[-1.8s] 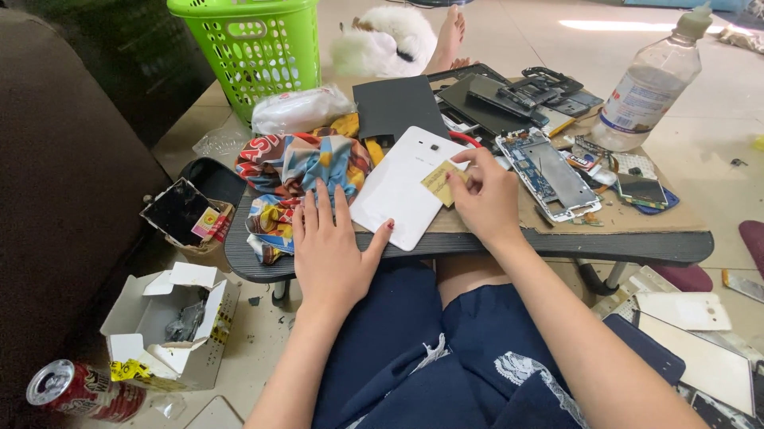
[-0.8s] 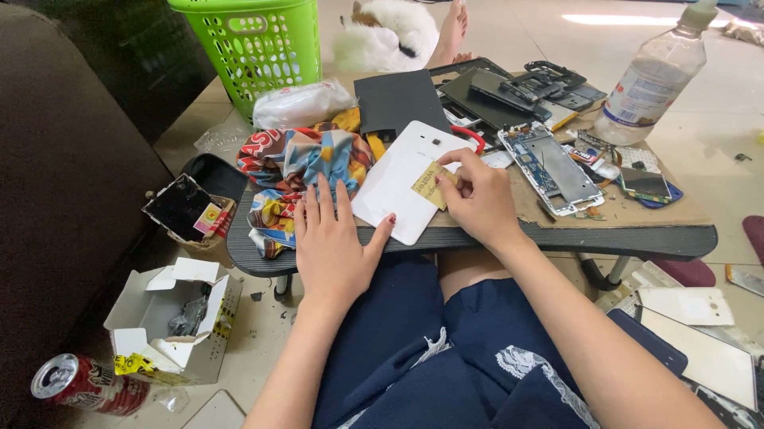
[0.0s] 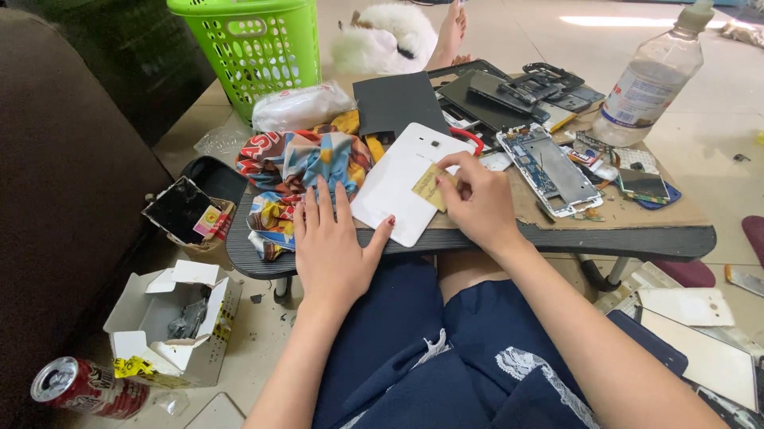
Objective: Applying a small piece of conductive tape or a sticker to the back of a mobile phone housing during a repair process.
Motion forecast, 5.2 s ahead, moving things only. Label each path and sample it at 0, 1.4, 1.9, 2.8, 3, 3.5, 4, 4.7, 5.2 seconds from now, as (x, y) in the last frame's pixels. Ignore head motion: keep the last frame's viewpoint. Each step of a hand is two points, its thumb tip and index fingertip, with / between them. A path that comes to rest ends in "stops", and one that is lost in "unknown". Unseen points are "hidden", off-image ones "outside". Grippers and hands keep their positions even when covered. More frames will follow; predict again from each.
small yellow card with writing: (433, 187) (434, 186) (432, 187) (444, 179) (438, 181) (441, 180) (432, 185) (477, 171) (511, 196)
left hand: (394, 217)/(339, 185) (395, 217)/(339, 185) (396, 217)/(339, 185) (395, 217)/(340, 186) (394, 216)/(339, 185) (393, 218)/(341, 188) (394, 218)/(340, 187) (401, 206)/(338, 162) (447, 211)/(429, 176)
right hand: (443, 182)/(439, 171) (443, 182)/(439, 170) (442, 184)/(438, 172) (454, 171)/(453, 168) (448, 176)/(446, 168) (452, 172)/(450, 165) (441, 182)/(437, 175) (492, 163)/(494, 150) (528, 192)/(531, 180)

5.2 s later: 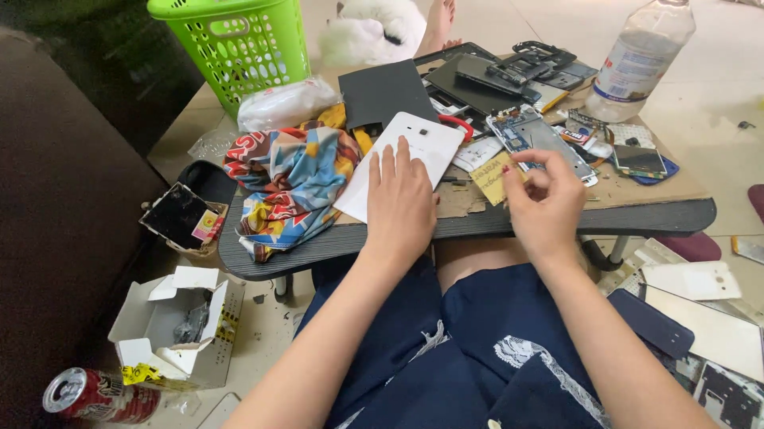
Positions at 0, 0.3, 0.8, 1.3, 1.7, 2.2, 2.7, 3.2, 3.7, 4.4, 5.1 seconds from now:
white tablet back cover: (400, 170) (392, 155) (394, 108) (392, 179) stops
small yellow card with writing: (495, 178) (496, 182) (496, 186) (482, 174) (441, 121) (419, 132) (411, 149) (410, 148) (415, 148) (413, 152) (405, 158)
left hand: (433, 198)/(412, 163) (415, 166)/(404, 157) (364, 127)/(362, 135) (349, 174)/(338, 198) (433, 218)/(344, 169) (438, 231)/(347, 176) stops
right hand: (512, 173)/(514, 160) (514, 177)/(515, 165) (510, 180)/(515, 167) (491, 167)/(498, 154) (444, 117)/(451, 121) (419, 130)/(428, 130) (412, 128)/(422, 142) (413, 130)/(422, 144) (420, 128)/(430, 143) (417, 135)/(422, 146) (414, 139)/(414, 146)

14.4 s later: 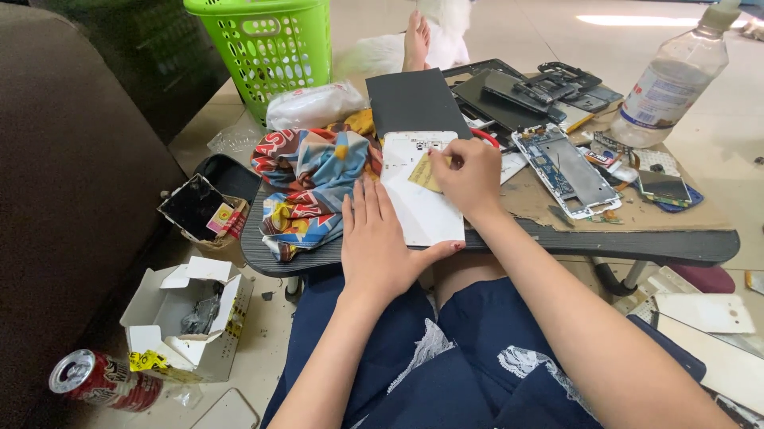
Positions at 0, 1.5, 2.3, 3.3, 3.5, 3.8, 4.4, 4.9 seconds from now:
small yellow card with writing: (427, 172) (427, 171) (421, 177) (425, 166) (430, 147) (426, 147) (430, 149) (422, 140)
right hand: (432, 154)/(440, 165) (433, 152)/(439, 164) (421, 157)/(434, 170) (428, 142)/(436, 158) (437, 125)/(443, 141) (431, 129)/(439, 142) (435, 125)/(439, 143) (427, 130)/(432, 127)

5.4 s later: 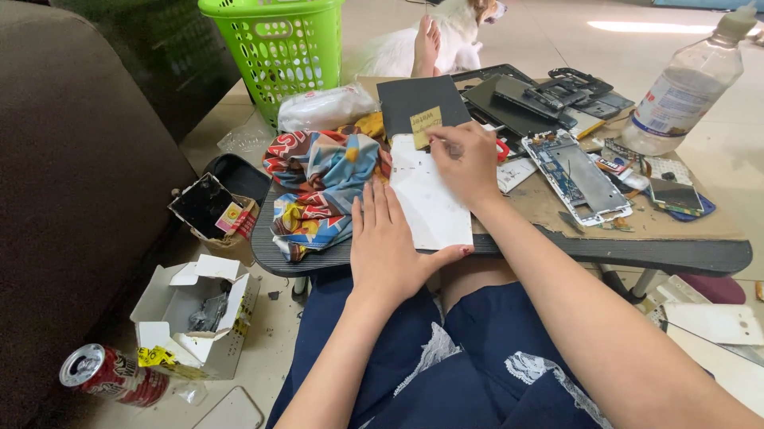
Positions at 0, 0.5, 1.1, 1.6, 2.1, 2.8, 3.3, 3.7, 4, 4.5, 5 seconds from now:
small yellow card with writing: (426, 126) (426, 127) (421, 130) (418, 131) (421, 132) (422, 128) (426, 125) (427, 123) (446, 120) (446, 140) (451, 142)
right hand: (432, 141)/(426, 133) (422, 147)/(423, 136) (422, 145)/(420, 140) (421, 146)/(420, 142) (424, 146)/(424, 149) (417, 149)/(423, 147) (421, 145)/(424, 142) (420, 143)/(425, 140) (452, 131)/(460, 107) (458, 128)/(462, 129) (468, 131)/(469, 127)

